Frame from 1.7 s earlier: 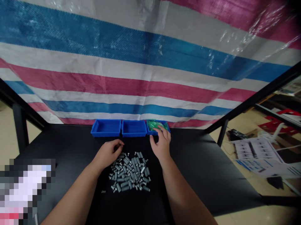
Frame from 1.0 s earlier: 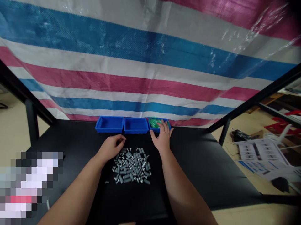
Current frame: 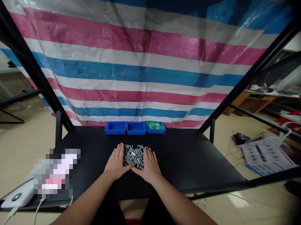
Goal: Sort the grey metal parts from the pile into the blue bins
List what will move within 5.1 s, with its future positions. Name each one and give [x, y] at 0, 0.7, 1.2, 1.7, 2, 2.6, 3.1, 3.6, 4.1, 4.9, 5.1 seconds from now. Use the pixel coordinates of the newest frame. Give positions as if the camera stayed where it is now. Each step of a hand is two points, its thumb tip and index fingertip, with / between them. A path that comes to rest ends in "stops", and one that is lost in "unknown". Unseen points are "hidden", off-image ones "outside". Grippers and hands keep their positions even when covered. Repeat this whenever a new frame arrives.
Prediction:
pile of grey metal parts: [134, 156] [134, 147] [136, 148] [135, 147] [135, 147] [135, 147] [136, 146] [139, 145] [133, 144] stops
grey metal cylinder: hidden hidden hidden hidden hidden hidden hidden hidden [123, 137] [118, 126] [118, 126]
left hand: [132, 165]/[124, 144] [133, 153]/[131, 137] [134, 149]/[134, 137] [127, 136]/[128, 130] [129, 131]/[130, 128] [130, 159]/[131, 137] [130, 148]/[131, 138] [136, 150]/[137, 140] [124, 136]/[126, 136] [120, 133]/[120, 133] [122, 134]/[122, 134]
right hand: [134, 170]/[144, 147] [132, 159]/[136, 138] [133, 145]/[135, 136] [154, 133]/[155, 128] [153, 134]/[154, 129] [139, 159]/[140, 137] [145, 154]/[147, 145] [149, 149]/[149, 146] [141, 150]/[143, 151] [148, 143]/[148, 142] [150, 145]/[150, 144]

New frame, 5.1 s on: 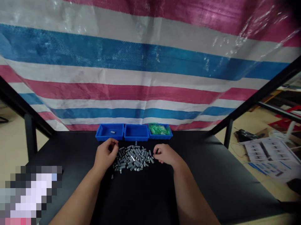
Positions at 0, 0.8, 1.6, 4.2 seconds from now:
grey metal cylinder: hidden [112, 142] [104, 132] [104, 132]
left hand: [117, 145]/[117, 144] [113, 143]/[114, 142] [104, 139]/[104, 139] [68, 186]/[71, 182]
right hand: [155, 157]/[154, 155] [142, 154]/[140, 149] [154, 153]/[155, 153] [151, 151]/[149, 149]

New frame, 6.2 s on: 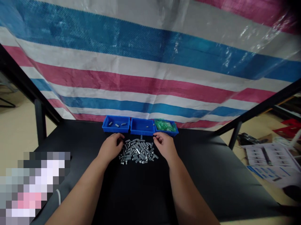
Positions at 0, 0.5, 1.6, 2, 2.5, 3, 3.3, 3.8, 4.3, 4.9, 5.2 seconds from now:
small silver metal part: hidden hidden hidden [152, 146] [133, 130] hidden hidden hidden hidden hidden hidden
left hand: [122, 141]/[125, 138] [123, 142]/[125, 139] [121, 142]/[123, 136] [123, 141]/[128, 138] [121, 141]/[123, 140] [118, 138]/[120, 136] [115, 129]/[116, 121] [120, 137]/[121, 134] [124, 141]/[126, 139] stops
right hand: [154, 137]/[152, 133] [154, 149]/[152, 147] [154, 143]/[149, 138] [152, 148]/[151, 147] [139, 142]/[137, 133] [152, 140]/[151, 140] [151, 145]/[148, 141] [152, 136]/[153, 129] [148, 147]/[148, 148] [147, 145]/[145, 144] [149, 145]/[146, 143]

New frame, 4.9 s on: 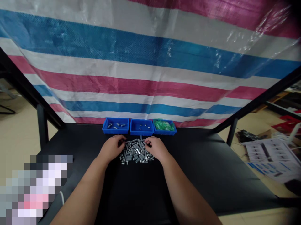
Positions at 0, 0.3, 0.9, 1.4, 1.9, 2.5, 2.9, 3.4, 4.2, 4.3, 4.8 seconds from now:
left hand: [124, 143]/[127, 140] [123, 142]/[125, 139] [108, 130]/[107, 127] [121, 138]/[123, 135] [124, 141]/[126, 138] [122, 141]/[124, 139] [114, 137]/[114, 136] [121, 140]/[124, 135] [121, 142]/[123, 142] [121, 141]/[123, 142] [119, 137]/[118, 135]
right hand: [147, 145]/[145, 144] [148, 144]/[146, 143] [135, 144]/[134, 136] [148, 148]/[145, 146] [147, 139]/[146, 130] [150, 146]/[147, 147] [137, 140]/[136, 129] [142, 140]/[139, 140] [135, 144]/[131, 142] [134, 139]/[130, 131] [158, 152]/[153, 150]

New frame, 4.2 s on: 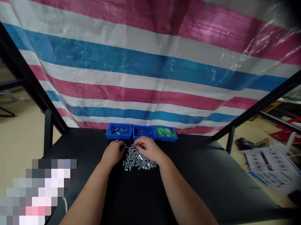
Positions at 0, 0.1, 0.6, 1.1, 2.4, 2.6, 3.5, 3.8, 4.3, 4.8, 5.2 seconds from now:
left hand: [124, 148]/[126, 148] [124, 147]/[126, 147] [122, 143]/[122, 141] [120, 139]/[120, 137] [125, 138]/[129, 142] [127, 142]/[128, 145] [118, 136]/[121, 131] [123, 141]/[124, 137] [132, 148]/[132, 146] unknown
right hand: [139, 150]/[134, 148] [138, 145]/[134, 137] [160, 159]/[156, 156] [159, 158]/[156, 155] [151, 145]/[152, 144] [153, 144]/[154, 142] [150, 154]/[148, 151] [154, 150]/[153, 147] [153, 150]/[151, 149] [153, 160]/[150, 157] [152, 154]/[153, 154]

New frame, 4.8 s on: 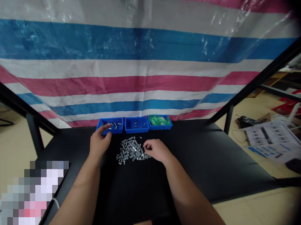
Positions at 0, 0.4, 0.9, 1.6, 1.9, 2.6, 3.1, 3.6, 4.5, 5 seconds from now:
right hand: [147, 150]/[143, 148] [145, 145]/[145, 144] [147, 143]/[146, 143] [147, 139]/[146, 137] [143, 141]/[140, 137] [139, 144]/[136, 141] [139, 140]/[137, 138] [143, 135]/[142, 135] [146, 137]/[146, 139] [147, 139]/[149, 143]

